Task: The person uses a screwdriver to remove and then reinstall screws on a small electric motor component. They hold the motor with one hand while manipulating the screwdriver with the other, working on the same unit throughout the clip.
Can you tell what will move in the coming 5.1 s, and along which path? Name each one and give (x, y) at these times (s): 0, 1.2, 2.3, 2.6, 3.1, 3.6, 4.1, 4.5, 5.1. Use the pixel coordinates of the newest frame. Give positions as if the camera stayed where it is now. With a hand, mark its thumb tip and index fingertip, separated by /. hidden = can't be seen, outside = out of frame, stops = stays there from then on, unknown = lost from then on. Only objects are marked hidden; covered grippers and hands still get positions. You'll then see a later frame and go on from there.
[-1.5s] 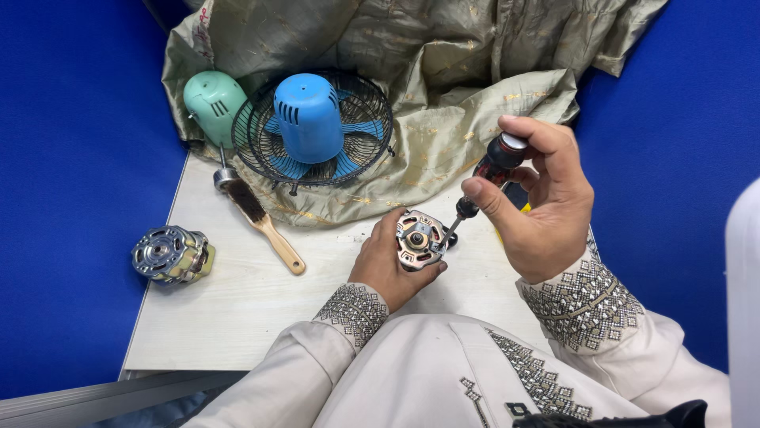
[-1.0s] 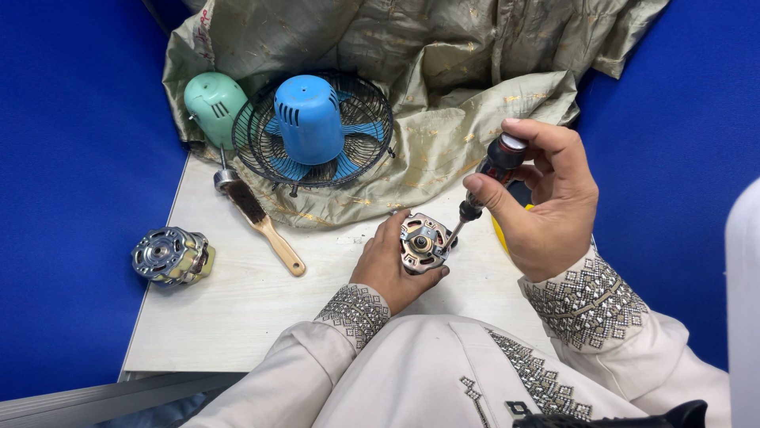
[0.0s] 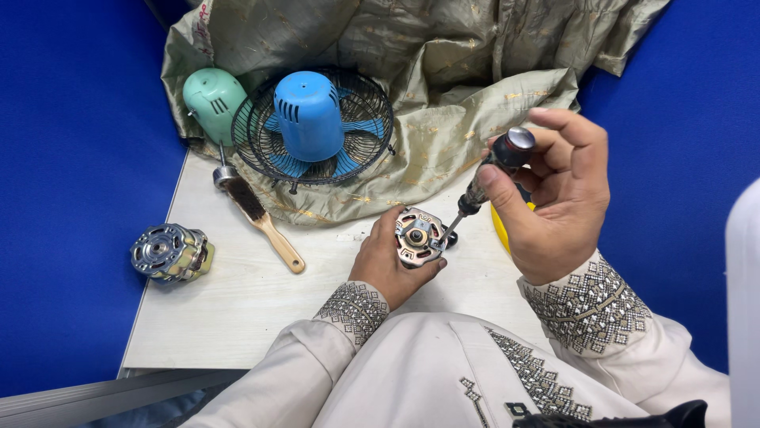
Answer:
right hand: (481, 166)/(533, 108) (477, 170)/(506, 117) (492, 170)/(510, 114) (502, 176)/(518, 120) (493, 176)/(513, 118) (473, 179)/(505, 120) (482, 169)/(509, 113) (489, 164)/(535, 106) (484, 167)/(521, 114)

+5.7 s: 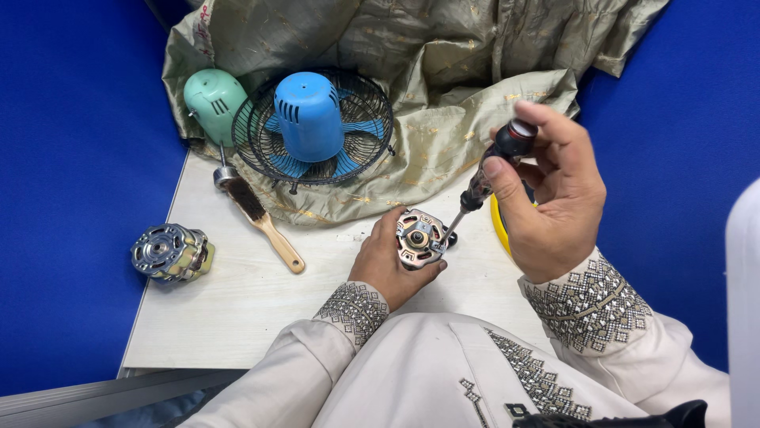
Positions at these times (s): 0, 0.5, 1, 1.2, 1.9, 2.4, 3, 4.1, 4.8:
red and black screwdriver: (490, 172) (494, 177) (486, 179) (494, 177) (486, 199) (453, 234) (519, 206) (592, 269) (446, 237)
small screw: (439, 245) (439, 245) (439, 245) (439, 245) (439, 245) (434, 241) (473, 205) (568, 268) hidden
small metal bracket: (435, 245) (435, 245) (435, 245) (435, 245) (435, 245) (435, 245) (435, 245) (435, 245) (426, 229)
right hand: (489, 159)/(519, 105) (502, 174)/(516, 121) (474, 179)/(502, 117) (505, 173)/(523, 117) (452, 214)/(462, 204) (439, 244)/(442, 235) (482, 210)/(481, 206) (566, 272)/(570, 265) (419, 246)/(427, 227)

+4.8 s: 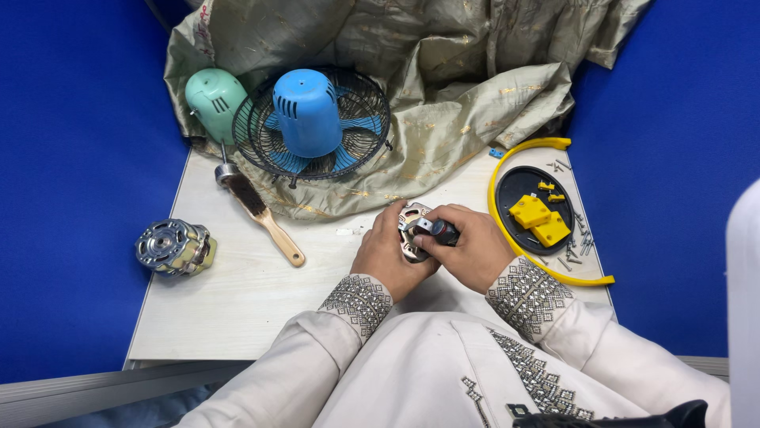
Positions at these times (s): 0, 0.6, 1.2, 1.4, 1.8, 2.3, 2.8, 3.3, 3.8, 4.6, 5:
silver electric fan motor with shaft: (413, 232) (422, 231) (422, 231) (421, 231) (417, 230) (395, 245) (402, 260) (410, 269) (407, 255) stops
red and black screwdriver: (444, 232) (573, 245) (587, 255) (600, 252) (587, 249) (506, 267) (480, 264) (483, 259) (484, 260) (495, 258) (534, 228)
small metal bracket: (424, 225) (543, 230) hidden hidden hidden hidden hidden hidden hidden hidden hidden
left hand: (438, 260)/(401, 197) (444, 263)/(401, 199) (445, 260)/(403, 198) (444, 260)/(402, 199) (441, 259)/(400, 199) (392, 228)/(375, 231) (377, 227)/(409, 254) (390, 239)/(411, 284) (407, 253)/(383, 245) (412, 257)/(378, 262) (417, 258)/(380, 218)
right hand: (417, 241)/(425, 223) (537, 241)/(547, 235) (569, 263)/(585, 247) (571, 257)/(588, 246) (545, 245)/(549, 232) (469, 271)/(468, 257) (449, 275)/(450, 268) (454, 268)/(459, 261) (454, 267)/(459, 261) (466, 263)/(468, 257) (585, 192)/(569, 197)

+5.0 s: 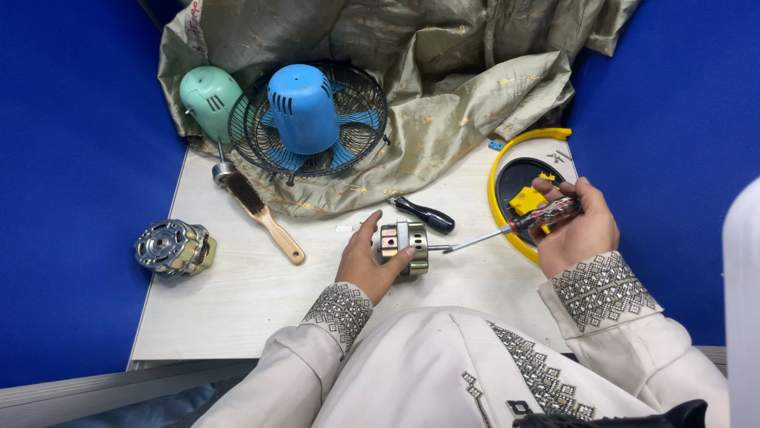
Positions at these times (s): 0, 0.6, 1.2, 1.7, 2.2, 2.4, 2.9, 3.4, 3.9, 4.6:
red and black screwdriver: (531, 219) (492, 223) (490, 226) (488, 227) (488, 224) (489, 226) (489, 224) (487, 226) (484, 226) (480, 225)
left hand: (414, 251)/(377, 212) (419, 255)/(392, 214) (418, 255)/(390, 214) (417, 256)/(391, 215) (420, 259)/(358, 185) (423, 261)/(361, 192) (423, 262)/(384, 223) (421, 262)/(384, 226) (418, 264)/(383, 225) (412, 262)/(379, 223)
right hand: (581, 182)/(566, 187) (544, 199)/(530, 209) (538, 206)/(520, 213) (538, 206)/(518, 213) (533, 205)/(523, 212) (536, 206)/(525, 214) (534, 204)/(525, 212) (531, 210)/(524, 219) (528, 208)/(523, 216) (523, 207)/(519, 214)

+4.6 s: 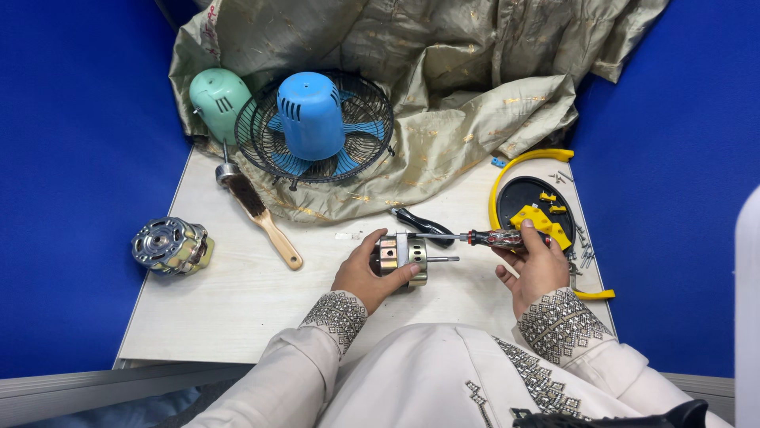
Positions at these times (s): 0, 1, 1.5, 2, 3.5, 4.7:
red and black screwdriver: (484, 238) (484, 239) (475, 278) stops
left hand: (416, 272)/(384, 231) (411, 264)/(378, 220) (396, 264)/(388, 221) (396, 256)/(396, 219) (394, 258)/(399, 224) (396, 259)/(400, 226)
right hand: (528, 222)/(523, 229) (524, 226)/(518, 234) (491, 283)/(480, 275) (487, 292)/(478, 280) (468, 294)/(476, 277) (478, 299)/(473, 271)

